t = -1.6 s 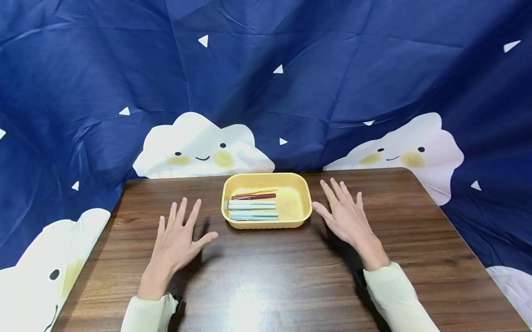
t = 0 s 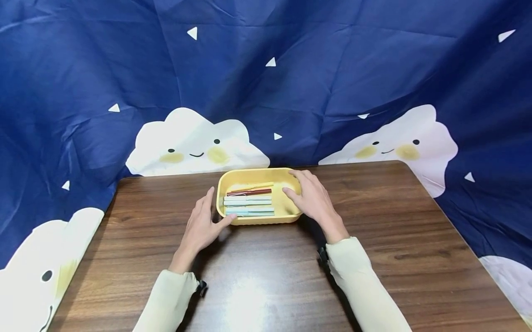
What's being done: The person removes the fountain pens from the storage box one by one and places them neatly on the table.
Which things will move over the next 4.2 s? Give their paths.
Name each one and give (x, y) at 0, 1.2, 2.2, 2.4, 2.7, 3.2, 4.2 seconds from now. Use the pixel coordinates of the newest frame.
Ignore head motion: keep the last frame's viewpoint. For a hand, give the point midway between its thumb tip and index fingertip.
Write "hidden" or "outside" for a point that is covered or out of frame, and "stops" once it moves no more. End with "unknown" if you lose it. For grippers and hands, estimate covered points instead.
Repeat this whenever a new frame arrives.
yellow fountain pen: (250, 186) (250, 186) (250, 187) (251, 188) (251, 188) (253, 189) (279, 181)
right hand: (292, 179) (271, 179) (267, 187) (269, 193) (269, 193) (269, 191) (300, 183)

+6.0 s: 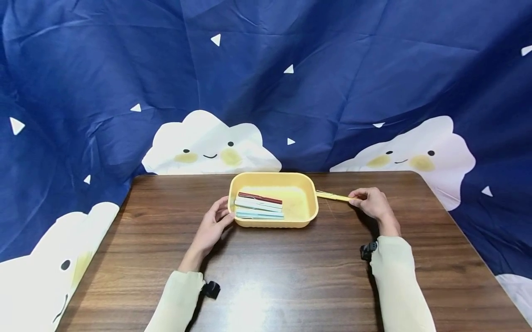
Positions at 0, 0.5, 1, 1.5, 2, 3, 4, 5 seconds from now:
right hand: (355, 200) (354, 200) (354, 192) (341, 184) (316, 183) (283, 193) (273, 200) (279, 195)

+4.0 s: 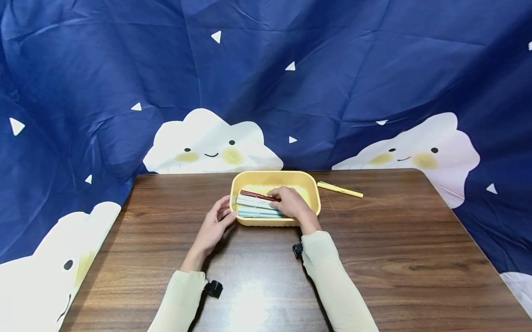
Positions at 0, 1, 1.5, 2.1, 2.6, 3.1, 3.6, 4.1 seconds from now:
dark red fountain pen: (262, 196) (267, 192) (273, 190) (293, 186) (314, 187) (331, 189) (340, 195) (340, 200)
right hand: (275, 198) (281, 194) (289, 193) (308, 189) (329, 190) (345, 193) (355, 198) (356, 202)

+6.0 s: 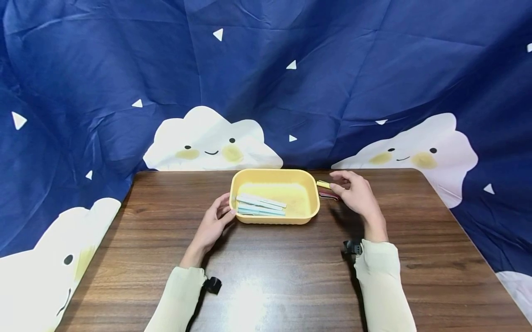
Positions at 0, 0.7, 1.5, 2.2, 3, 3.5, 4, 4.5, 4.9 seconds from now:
white fountain pen: (263, 200) (263, 200) (263, 200) (263, 200) (263, 199) (264, 199) (265, 197) (268, 194) (273, 194)
right hand: (337, 180) (316, 180) (291, 188) (277, 196) (272, 202) (273, 200) (275, 197) (279, 196) (283, 194)

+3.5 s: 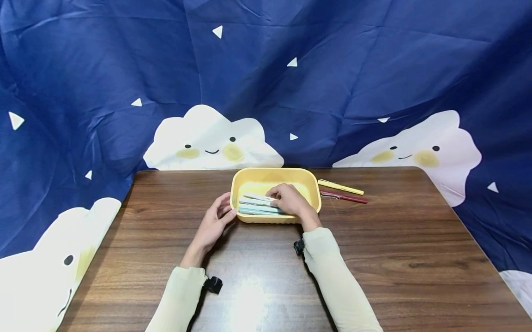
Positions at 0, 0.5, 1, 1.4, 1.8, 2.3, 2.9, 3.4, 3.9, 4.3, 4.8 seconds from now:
white fountain pen: (265, 198) (266, 196) (269, 194) (274, 193) (279, 190) (289, 187) (305, 188) (315, 190) (321, 190) (329, 193) (341, 200)
right hand: (274, 199) (276, 196) (280, 195) (285, 193) (291, 193) (302, 191) (317, 190) (329, 192) (334, 194) (342, 197) (355, 203)

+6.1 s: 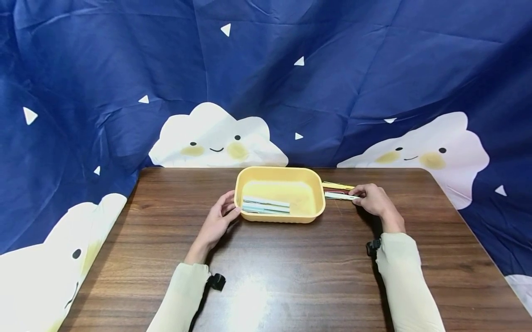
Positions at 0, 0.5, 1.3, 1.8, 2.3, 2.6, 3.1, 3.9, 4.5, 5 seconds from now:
right hand: (357, 198) (358, 196) (353, 187) (337, 180) (321, 180) (311, 184) (299, 188) (282, 195) (278, 201) (278, 205)

